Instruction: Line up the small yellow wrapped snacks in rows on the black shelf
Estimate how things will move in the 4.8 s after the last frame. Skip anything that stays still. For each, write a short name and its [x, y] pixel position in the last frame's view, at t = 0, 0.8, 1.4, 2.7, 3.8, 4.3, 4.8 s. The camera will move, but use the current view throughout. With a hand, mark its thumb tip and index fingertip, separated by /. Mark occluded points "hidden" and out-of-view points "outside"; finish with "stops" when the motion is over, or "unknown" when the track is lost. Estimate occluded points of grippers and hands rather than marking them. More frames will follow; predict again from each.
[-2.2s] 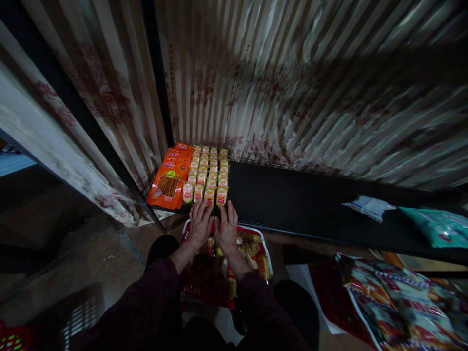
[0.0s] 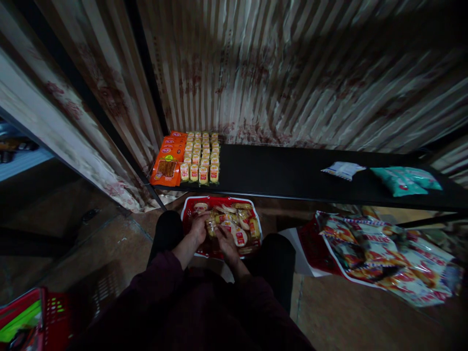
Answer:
small yellow wrapped snack: [211, 224] [216, 222] [220, 223] [221, 219] [221, 209] stops
left hand: [210, 216]/[209, 212] [212, 218]/[210, 213] [216, 226]/[212, 223] [223, 225]/[219, 213] [217, 213]/[217, 209] [222, 213]/[221, 213] [222, 214]/[219, 214]
right hand: [215, 228]/[214, 225] [224, 224]/[225, 224] [228, 220]/[230, 218] [226, 216]/[227, 208] stops

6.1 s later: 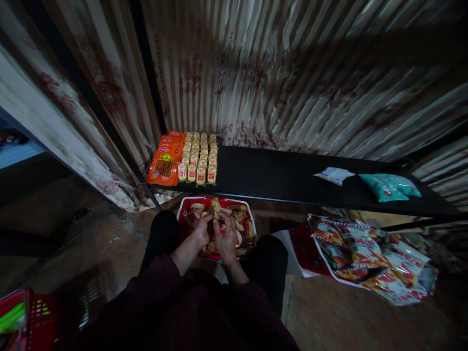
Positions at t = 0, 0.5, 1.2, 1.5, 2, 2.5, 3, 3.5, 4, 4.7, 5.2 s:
small yellow wrapped snack: [216, 209] [212, 208] [215, 209] [216, 207] [218, 206] [219, 205] [215, 204] [210, 200] [209, 192] [217, 188] [233, 171]
right hand: [217, 221]/[217, 213] [214, 221]/[213, 213] [219, 220]/[218, 212] [219, 217]/[219, 211] [218, 215]/[219, 210] [221, 213]/[220, 208] [219, 212]/[218, 207] [212, 208]/[212, 202] [210, 199]/[211, 194] [220, 194]/[221, 189] [234, 178]/[235, 175]

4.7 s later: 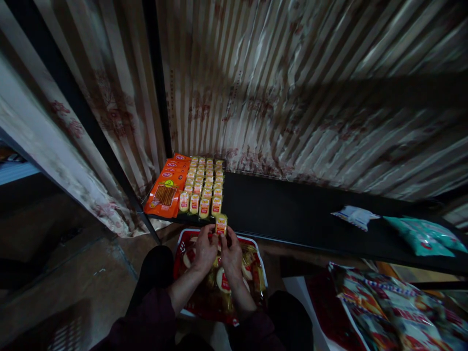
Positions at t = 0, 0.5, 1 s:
small yellow wrapped snack: [221, 225] [239, 206] [241, 188]
left hand: [214, 236]/[217, 228] [234, 216]/[236, 209] [240, 196]/[239, 191]
right hand: [223, 234]/[224, 226] [240, 214]/[240, 209] [242, 195]/[241, 192]

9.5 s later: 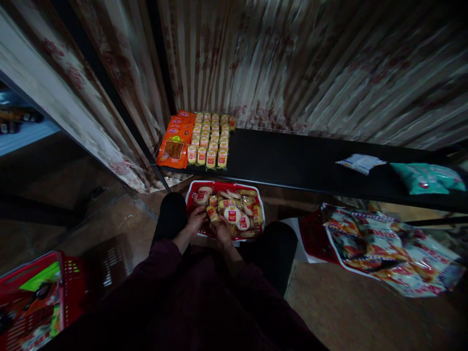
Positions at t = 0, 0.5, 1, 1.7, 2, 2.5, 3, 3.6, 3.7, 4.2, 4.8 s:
small yellow wrapped snack: [212, 214] [215, 208] [219, 211] [221, 208] [223, 206] [223, 207] [226, 206] [221, 204] stops
left hand: [207, 214]/[207, 208] [212, 207]/[207, 198] [214, 210]/[213, 206] [220, 214]/[217, 209] [222, 215]/[218, 208] [223, 214]/[222, 208] unknown

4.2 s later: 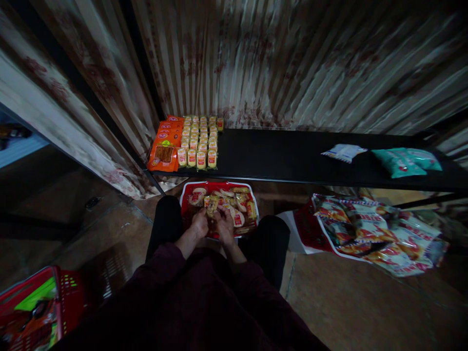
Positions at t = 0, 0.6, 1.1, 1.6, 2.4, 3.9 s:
small yellow wrapped snack: [212, 206] [211, 205] [213, 205] [212, 204] [214, 203] [234, 178]
left hand: [208, 208]/[210, 208] [212, 212]/[213, 210] [210, 209]/[211, 209] [208, 207]/[208, 206] [211, 212]/[214, 206] [226, 191]/[230, 180]
right hand: [216, 211]/[217, 206] [214, 210]/[215, 206] [215, 210]/[216, 206] [219, 211]/[218, 206] [218, 209]/[217, 206] [235, 184]/[237, 180]

